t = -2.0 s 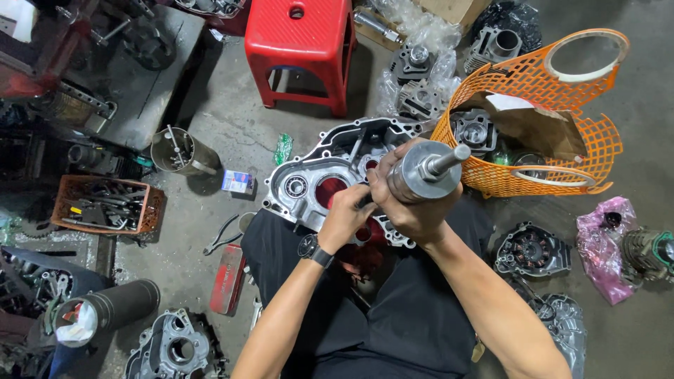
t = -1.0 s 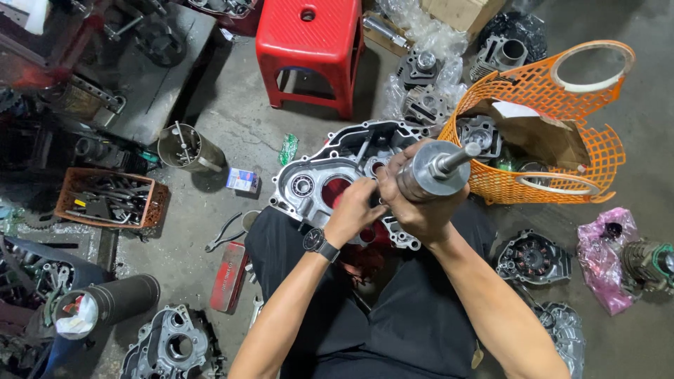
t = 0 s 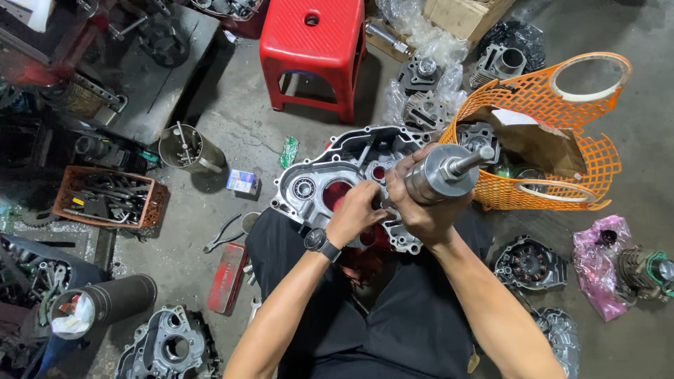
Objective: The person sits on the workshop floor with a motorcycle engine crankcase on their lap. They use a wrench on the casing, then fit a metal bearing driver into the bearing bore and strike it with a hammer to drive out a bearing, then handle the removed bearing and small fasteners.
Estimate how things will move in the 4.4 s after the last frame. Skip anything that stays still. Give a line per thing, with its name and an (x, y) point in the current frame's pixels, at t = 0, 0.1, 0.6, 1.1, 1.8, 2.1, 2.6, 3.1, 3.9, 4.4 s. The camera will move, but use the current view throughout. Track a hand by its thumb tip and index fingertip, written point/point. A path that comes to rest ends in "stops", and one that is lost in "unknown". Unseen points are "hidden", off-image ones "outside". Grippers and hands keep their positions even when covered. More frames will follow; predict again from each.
left hand: (390, 215)/(380, 198) (388, 214)/(384, 199) (383, 213)/(383, 196) (386, 215)/(390, 197) (388, 213)/(387, 200) (384, 214)/(390, 197) (386, 213)/(382, 196) (387, 214)/(389, 197) (388, 214)/(380, 201) (355, 147)/(338, 131)

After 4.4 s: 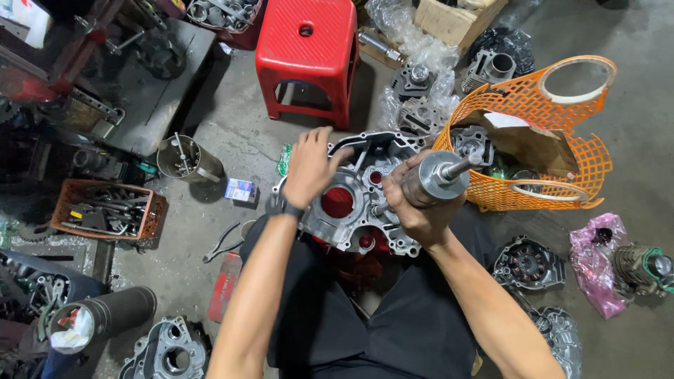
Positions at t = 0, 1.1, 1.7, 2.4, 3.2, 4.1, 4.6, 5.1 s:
steel slide hammer puller: (433, 181) (412, 186) (411, 190) (417, 193) (441, 196) (442, 208) (448, 196) (456, 209)
silver engine crankcase half: (354, 192) (367, 195) (357, 194) (355, 196) (357, 202) (361, 208) (368, 205) (366, 206)
left hand: (351, 152)/(334, 137) (365, 152)/(345, 142) (361, 176)/(343, 141) (352, 186)/(341, 145) (354, 193)/(343, 148) (358, 189)/(347, 151) (354, 178)/(347, 147) (359, 176)/(346, 144)
right hand: (387, 179)/(409, 163) (376, 193)/(392, 175) (373, 197)/(389, 182) (380, 198)/(398, 183) (387, 199)/(403, 183) (394, 202)/(413, 187) (399, 189)/(418, 173) (400, 204)/(421, 190)

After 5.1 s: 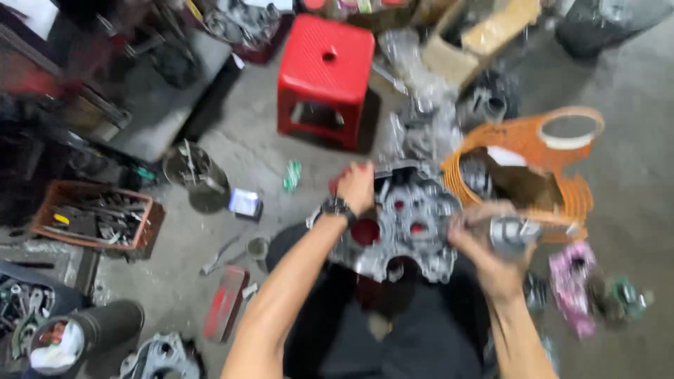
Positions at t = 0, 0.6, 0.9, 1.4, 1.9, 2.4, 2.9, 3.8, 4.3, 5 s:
steel slide hammer puller: (505, 232) (480, 227) (502, 259) (505, 227) (505, 212) (483, 223) (473, 231) outside (658, 267) (549, 259)
puller collet with small bearing: hidden hidden hidden hidden hidden hidden hidden (557, 221) (461, 266) (382, 225)
silver engine crankcase half: (392, 221) (391, 219) (394, 239) (395, 216) (395, 205) (385, 215) (381, 220) (383, 211) (384, 211) (395, 215)
left hand: (375, 190)/(365, 159) (371, 179)/(368, 164) (372, 189)/(371, 164) (370, 174)/(370, 150) (371, 177)/(371, 162) (366, 176)/(365, 166) (366, 181)/(364, 168) (369, 192)/(363, 163) (377, 202)/(365, 163) (430, 233)/(453, 214)
right hand: (448, 224)/(471, 212) (432, 229)/(450, 218) (447, 246)/(470, 234) (452, 226)/(474, 211) (447, 230)/(467, 218) (437, 233)/(454, 217) (437, 237)/(447, 222) (603, 244)/(655, 226) outside (640, 265)/(615, 268)

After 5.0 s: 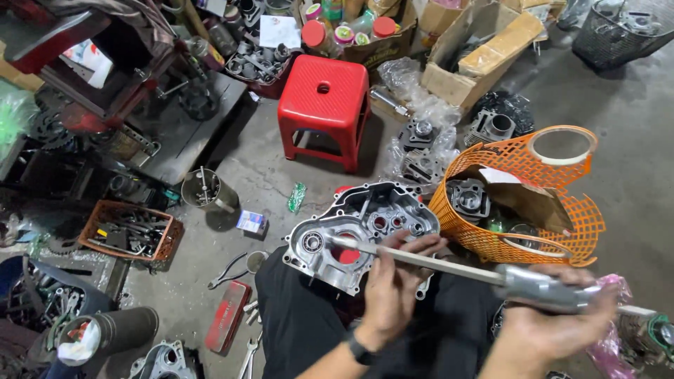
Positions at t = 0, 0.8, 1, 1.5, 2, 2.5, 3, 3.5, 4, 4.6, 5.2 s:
steel slide hammer puller: (503, 280) (433, 291) (397, 290) (395, 306) (391, 314) (398, 312) (377, 339) (371, 347) (369, 341) (342, 341) (308, 338)
puller collet with small bearing: (342, 242) (386, 186) (386, 191) (399, 217) (402, 221) (415, 265) (409, 319) (404, 342) (399, 332) (368, 315) (327, 285)
left hand: (376, 248)/(407, 232) (394, 235)/(421, 247) (382, 247)/(404, 267) (390, 270)/(403, 295) (389, 273)/(400, 297) (398, 311)/(407, 321) (381, 347)/(376, 341) (371, 363)/(361, 348) (368, 356)/(359, 346) (343, 347)/(339, 336) (314, 336)/(317, 330)
right hand: (614, 293)/(587, 295) (473, 332)/(471, 315) (494, 302)/(490, 283) (395, 249)/(381, 244) (398, 256)/(393, 235) (404, 298)/(399, 269) (410, 359)/(400, 303) (414, 373)/(406, 318) (406, 365)/(406, 304) (352, 334)/(356, 310) (328, 306)/(314, 291)

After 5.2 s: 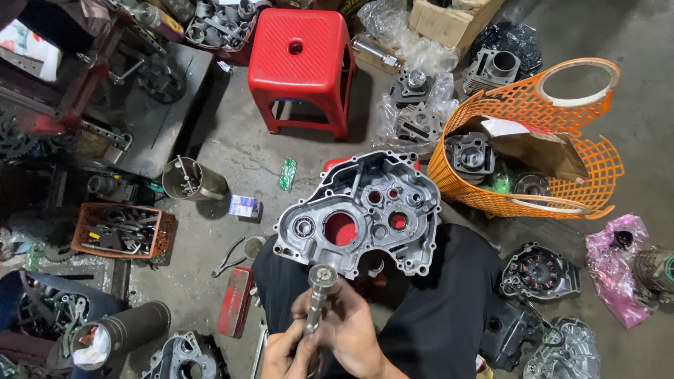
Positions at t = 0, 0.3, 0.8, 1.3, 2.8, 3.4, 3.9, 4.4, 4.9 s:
steel slide hammer puller: (305, 347) (306, 337) (309, 335) (312, 334) (316, 338) (318, 332) (319, 334) (318, 335) (326, 348)
puller collet with small bearing: (320, 286) (322, 279) (320, 273) (331, 275) (339, 279) (338, 276) (340, 278) (339, 276) (402, 312)
left hand: (315, 336)/(318, 329) (316, 330)/(322, 328) (316, 327)/(324, 325) (321, 326)/(328, 323) (327, 332)/(334, 329) (328, 331)/(335, 329) (328, 331)/(336, 323) (328, 331)/(336, 322) (336, 340)/(336, 341)
right hand: (319, 322)/(304, 304) (316, 309)/(308, 299) (315, 305)/(309, 299) (318, 313)/(313, 290) (329, 312)/(318, 295) (330, 311)/(316, 298) (329, 313)/(321, 302) (331, 308)/(318, 296) (345, 306)/(338, 307)

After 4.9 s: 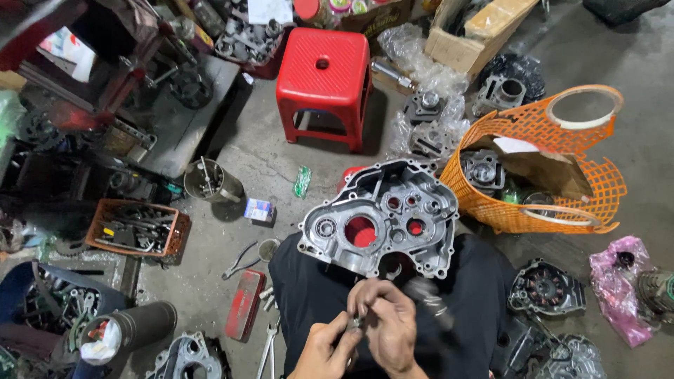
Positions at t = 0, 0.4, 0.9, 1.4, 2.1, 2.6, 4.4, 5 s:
steel slide hammer puller: (352, 337) (296, 348) (251, 337) (245, 301) (254, 224) (289, 210) hidden hidden
puller collet with small bearing: (430, 301) hidden hidden hidden hidden hidden (374, 322) (390, 323)
left hand: (358, 332)/(358, 334) (301, 343)/(307, 341) (256, 320)/(261, 331) (248, 284)/(250, 289) (232, 201)/(242, 206) (277, 222)/(279, 218) (336, 318)/(340, 289) (385, 331)/(385, 315)
right hand: (375, 295)/(368, 295) (455, 319)/(454, 303) (418, 328)/(416, 315) (410, 339)/(405, 328) (356, 337)/(354, 337) (357, 339)/(359, 338) (380, 337)/(387, 314) (394, 344)/(397, 309)

